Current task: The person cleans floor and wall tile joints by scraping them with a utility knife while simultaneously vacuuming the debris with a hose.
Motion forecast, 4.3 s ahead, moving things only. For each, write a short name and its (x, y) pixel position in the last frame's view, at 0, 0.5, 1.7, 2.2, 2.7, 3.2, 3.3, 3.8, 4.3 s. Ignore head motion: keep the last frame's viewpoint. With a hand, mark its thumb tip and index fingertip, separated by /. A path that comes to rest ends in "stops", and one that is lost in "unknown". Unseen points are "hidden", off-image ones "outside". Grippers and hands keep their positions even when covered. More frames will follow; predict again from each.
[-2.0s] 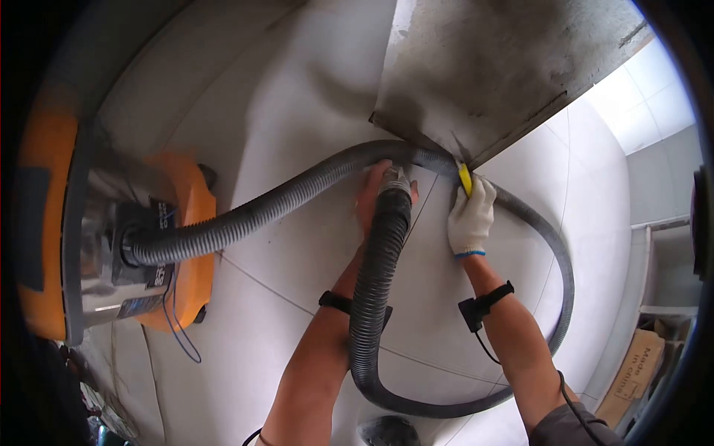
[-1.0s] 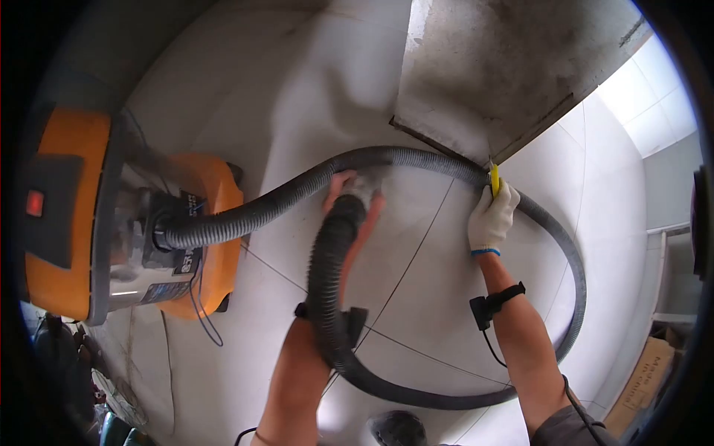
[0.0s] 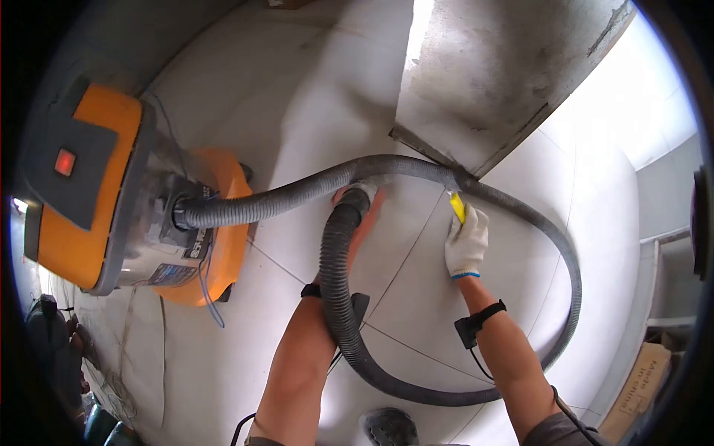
gray ribbed vacuum hose with taped nozzle: (345, 217) (388, 237) (261, 286) (265, 380) outside outside outside outside outside
yellow utility knife: (457, 206) (459, 205) (438, 228) (438, 225) (436, 226) (439, 219) (433, 219) (296, 409) (289, 423)
left hand: (382, 197)/(373, 188) (413, 227)/(403, 207) (270, 255)/(246, 249) (270, 343)/(244, 333) (268, 435)/(245, 426) outside outside outside outside
right hand: (456, 218)/(468, 204) (459, 216)/(469, 203) (439, 240)/(447, 225) (439, 239)/(447, 224) (433, 237)/(445, 222) (436, 232)/(448, 217) (428, 232)/(440, 216) (305, 417)/(293, 399) (300, 430)/(287, 417)

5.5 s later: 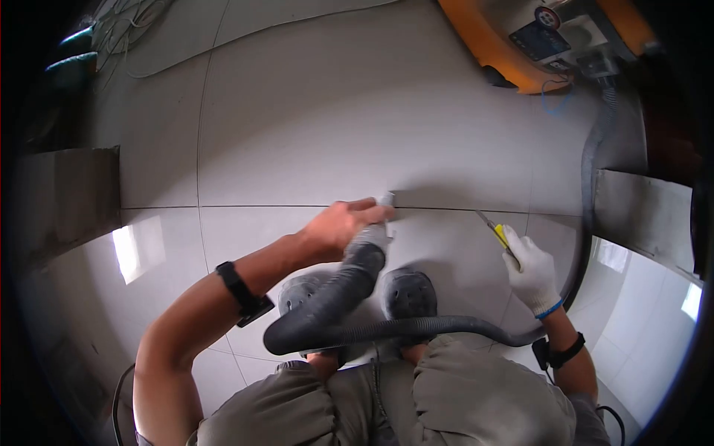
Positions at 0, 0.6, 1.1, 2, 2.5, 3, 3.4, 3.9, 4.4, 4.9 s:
gray ribbed vacuum hose with taped nozzle: (360, 268) (342, 250) (182, 252) (190, 44) outside outside (159, 51) (143, 193) (154, 276) (141, 251)
yellow utility knife: (501, 236) (457, 223) (384, 164) (364, 119) (363, 117) (364, 116) (363, 113) (365, 118) stops
left hand: (373, 242)/(388, 218) (365, 229)/(372, 196) (204, 201)/(186, 194) (212, 18)/(205, 21) outside outside (203, 32)/(194, 34) (174, 156)/(159, 149) (173, 233)/(157, 228) (159, 208)/(146, 204)
right hand: (509, 253)/(506, 225) (465, 240)/(464, 210) (390, 180)/(392, 150) (366, 132)/(370, 104) (366, 130)/(368, 103) (367, 129)/(369, 102) (365, 125)/(368, 100) (365, 131)/(371, 102) (367, 138)/(371, 109) (370, 138)/(373, 110)

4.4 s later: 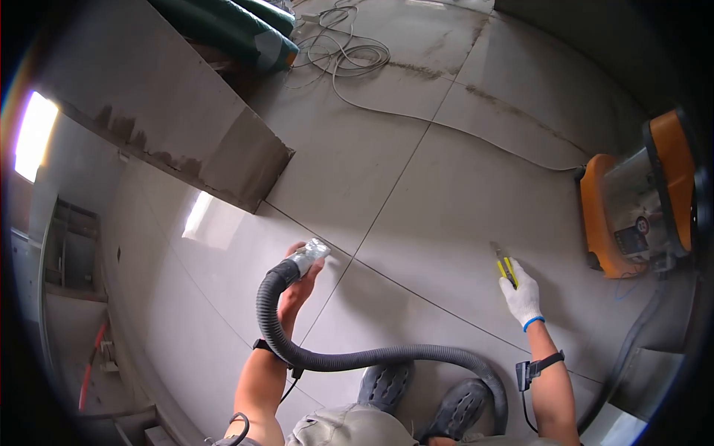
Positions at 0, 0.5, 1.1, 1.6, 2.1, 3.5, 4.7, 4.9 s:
gray ribbed vacuum hose with taped nozzle: (279, 279) (282, 253) (341, 172) (365, 276) (463, 258) (295, 303) stops
yellow utility knife: (507, 269) (506, 267) (506, 267) (507, 272) (500, 267) (377, 240) (367, 250) (371, 252)
left hand: (323, 262)/(306, 246) (326, 236)/(312, 223) (377, 173)/(369, 164) (401, 263)/(391, 236) (465, 246)/(470, 227) (330, 266)/(309, 253) stops
right hand: (503, 279)/(512, 259) (504, 280)/(512, 260) (503, 277)/(513, 258) (505, 282)/(516, 262) (500, 277)/(506, 255) (390, 244)/(365, 247) (380, 260)/(359, 252) (381, 262)/(364, 253)

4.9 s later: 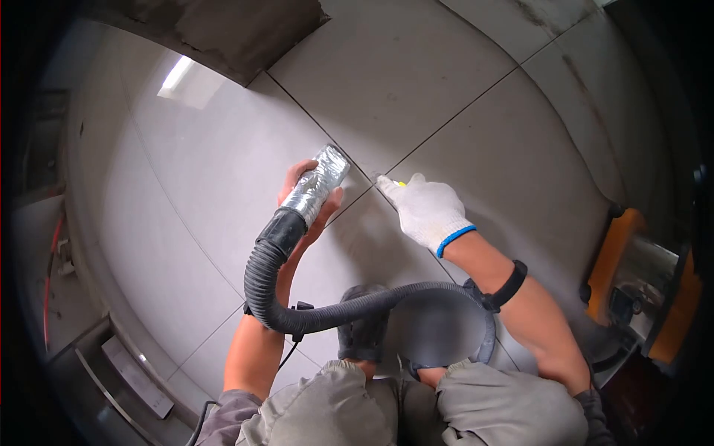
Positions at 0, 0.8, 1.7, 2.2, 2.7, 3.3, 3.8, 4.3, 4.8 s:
yellow utility knife: (400, 184) (367, 171) (354, 159) (387, 185) (408, 245) (402, 240) (424, 206) (391, 247) (410, 234)
left hand: (341, 193)/(315, 162) (341, 196)/(316, 165) (342, 195)/(318, 162) (348, 202)/(326, 166) (353, 205)/(333, 169) stops
right hand: (412, 204)/(389, 180) (397, 190)/(373, 165) (383, 179)/(367, 160) (394, 208)/(380, 177) (392, 195)/(393, 171) (402, 182)/(408, 155) (417, 154)/(422, 134) (388, 189)/(394, 167) (409, 174)/(411, 154)

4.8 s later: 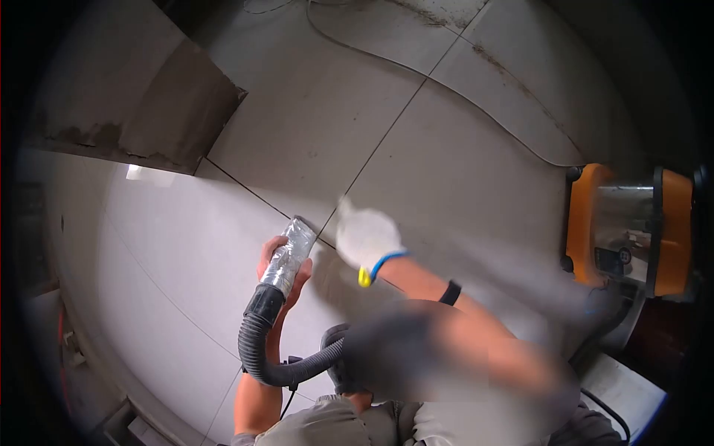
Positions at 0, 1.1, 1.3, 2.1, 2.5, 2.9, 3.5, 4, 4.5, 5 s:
gray ribbed vacuum hose with taped nozzle: (263, 307) (297, 267) (296, 267) (293, 269) (293, 273) (293, 274) (295, 276) stops
yellow utility knife: (365, 277) (392, 210) (400, 173) (411, 150) (428, 126) (435, 112) (423, 149) (405, 182) (409, 172) (414, 147)
left hand: (308, 264)/(284, 240) (345, 227)/(319, 197) (344, 228)/(319, 197) (343, 226)/(320, 196) (343, 228)/(319, 198) (343, 229)/(319, 197) (342, 229)/(319, 200) (344, 229)/(318, 200) (345, 229)/(318, 200) (349, 228)/(318, 198)
right hand: (349, 227)/(349, 207) (384, 155)/(388, 140) (395, 134)/(398, 119) (409, 111)/(410, 105) (419, 93)/(421, 91) (425, 88)/(426, 87) (408, 108)/(406, 103) (389, 126)/(389, 114) (387, 120)/(386, 110) (392, 108)/(393, 103)

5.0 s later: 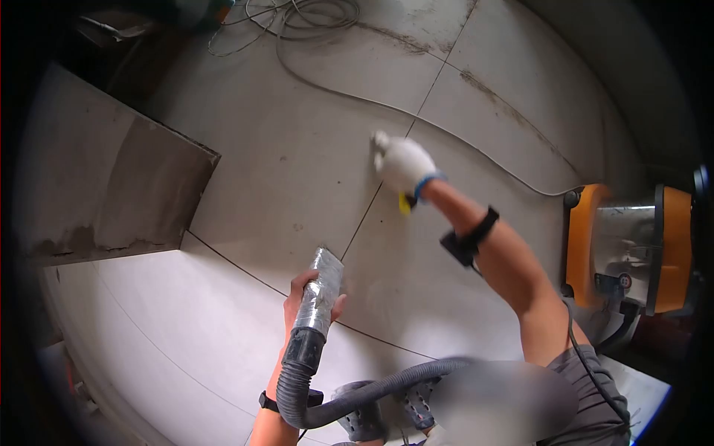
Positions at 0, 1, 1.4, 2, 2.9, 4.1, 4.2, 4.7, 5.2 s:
gray ribbed vacuum hose with taped nozzle: (302, 352) (305, 352) (276, 371) (283, 366) (258, 236) (253, 219) stops
yellow utility knife: (406, 202) (385, 191) (366, 278) (364, 320) (338, 208) (367, 194) (358, 206) (394, 182) (393, 178)
left hand: (346, 300)/(310, 271) (346, 300)/(309, 271) (313, 311)/(279, 290) (312, 309)/(276, 290) (292, 197)/(267, 182) (291, 186)/(268, 170) stops
right hand: (379, 162)/(380, 152) (357, 154)/(359, 146) (329, 247)/(325, 229) (320, 283)/(314, 266) (300, 177)/(296, 165) (337, 157)/(340, 149) (329, 159)/(333, 149) (364, 140)/(363, 127) (370, 139)/(373, 133)

